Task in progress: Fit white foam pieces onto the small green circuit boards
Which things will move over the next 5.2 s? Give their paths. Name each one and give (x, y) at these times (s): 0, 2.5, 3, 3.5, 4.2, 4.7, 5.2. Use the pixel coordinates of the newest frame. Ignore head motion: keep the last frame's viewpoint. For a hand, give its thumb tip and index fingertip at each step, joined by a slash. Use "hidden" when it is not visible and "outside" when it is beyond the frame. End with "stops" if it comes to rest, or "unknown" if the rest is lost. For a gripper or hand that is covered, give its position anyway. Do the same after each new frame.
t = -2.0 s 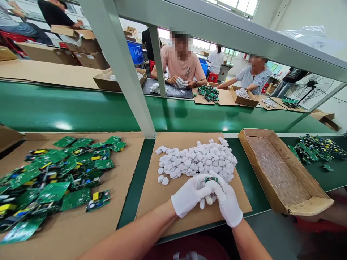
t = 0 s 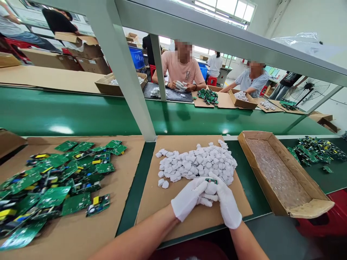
small green circuit board: (211, 181) (131, 134) stops
small green circuit board: (119, 150) (114, 150) (120, 141) (194, 191) (217, 187) (217, 185) (217, 190)
left hand: (211, 181)/(215, 188) (126, 153)/(129, 146) (133, 139)/(136, 137) (196, 170)/(200, 171) (207, 183)/(211, 188) (208, 192)/(211, 187) (209, 191)/(216, 185)

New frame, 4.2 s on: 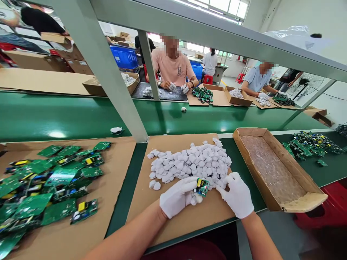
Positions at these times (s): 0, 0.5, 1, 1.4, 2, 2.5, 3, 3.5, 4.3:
left hand: (198, 183)/(203, 187) (199, 192)/(202, 187) (200, 191)/(208, 184) (201, 191)/(208, 184) (201, 194)/(206, 187) (201, 191)/(206, 184) (201, 190)/(207, 183) (204, 192)/(207, 179) (205, 188)/(207, 175)
right hand: (219, 185)/(223, 185) (224, 189)/(225, 185) (228, 182)/(228, 181) (233, 178)/(231, 178) (235, 192)/(234, 181) (226, 218)/(227, 191) (241, 201)/(244, 184) (242, 194)/(240, 187) (210, 190)/(207, 186)

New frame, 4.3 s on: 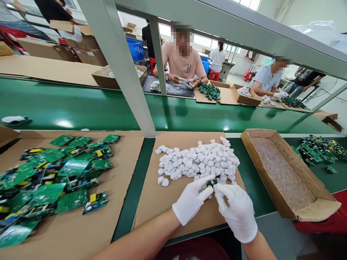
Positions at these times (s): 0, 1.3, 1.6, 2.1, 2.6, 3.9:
left hand: (215, 189)/(217, 175) (215, 184)/(215, 187) (218, 187)/(215, 193) (216, 187)/(215, 197) (215, 185)/(219, 191) (216, 187)/(217, 194)
right hand: (220, 191)/(217, 187) (213, 190)/(211, 184) (211, 195)/(214, 176) (209, 196)/(211, 176) (212, 188)/(209, 175) (211, 191)/(210, 177)

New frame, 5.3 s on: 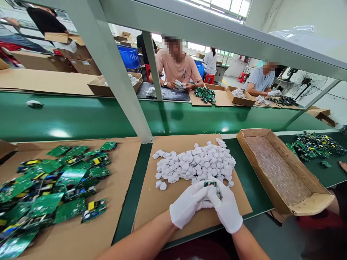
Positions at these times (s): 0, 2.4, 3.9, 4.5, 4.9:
small green circuit board: (210, 184) (134, 131) stops
small green circuit board: (108, 147) (100, 144) (209, 189) (208, 186) (205, 184)
left hand: (211, 187)/(219, 187) (116, 147)/(112, 144) (210, 186)/(212, 182) (207, 188)/(210, 184) (214, 193)/(213, 185)

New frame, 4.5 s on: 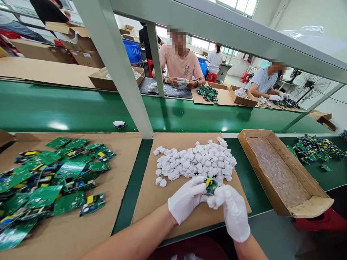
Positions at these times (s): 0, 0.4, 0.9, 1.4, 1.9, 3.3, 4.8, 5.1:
left hand: (208, 187)/(211, 183) (214, 192)/(214, 184) (212, 186)/(215, 181) (213, 191)/(214, 177) (212, 188)/(216, 182) (211, 185)/(214, 193) (218, 194)/(222, 191) (215, 189)/(218, 197)
right hand: (225, 192)/(216, 206) (222, 188)/(221, 183) (221, 191)/(217, 183) (217, 192)/(213, 188) (213, 194)/(209, 185) (207, 193)/(208, 176) (212, 186)/(206, 178) (211, 189)/(206, 180)

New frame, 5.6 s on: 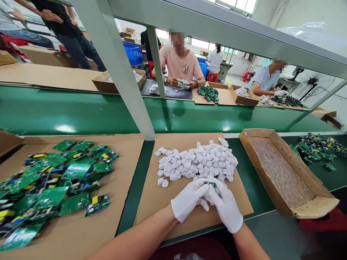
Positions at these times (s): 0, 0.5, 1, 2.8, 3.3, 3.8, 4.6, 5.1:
small green circuit board: (210, 185) (213, 182) (214, 183) hidden (133, 131) stops
small green circuit board: (108, 155) (108, 155) (108, 155) (108, 155) (103, 156) (118, 159) (210, 188) (206, 190)
left hand: (213, 186)/(217, 191) (214, 187)/(221, 186) (216, 189)/(221, 189) (173, 131)/(171, 122) (104, 161)/(111, 151) (121, 164)/(122, 156) (213, 186)/(214, 182) (209, 188)/(211, 185)
right hand: (211, 189)/(208, 177) (216, 186)/(210, 176) (216, 187)/(210, 176) (228, 172)/(227, 164) unknown

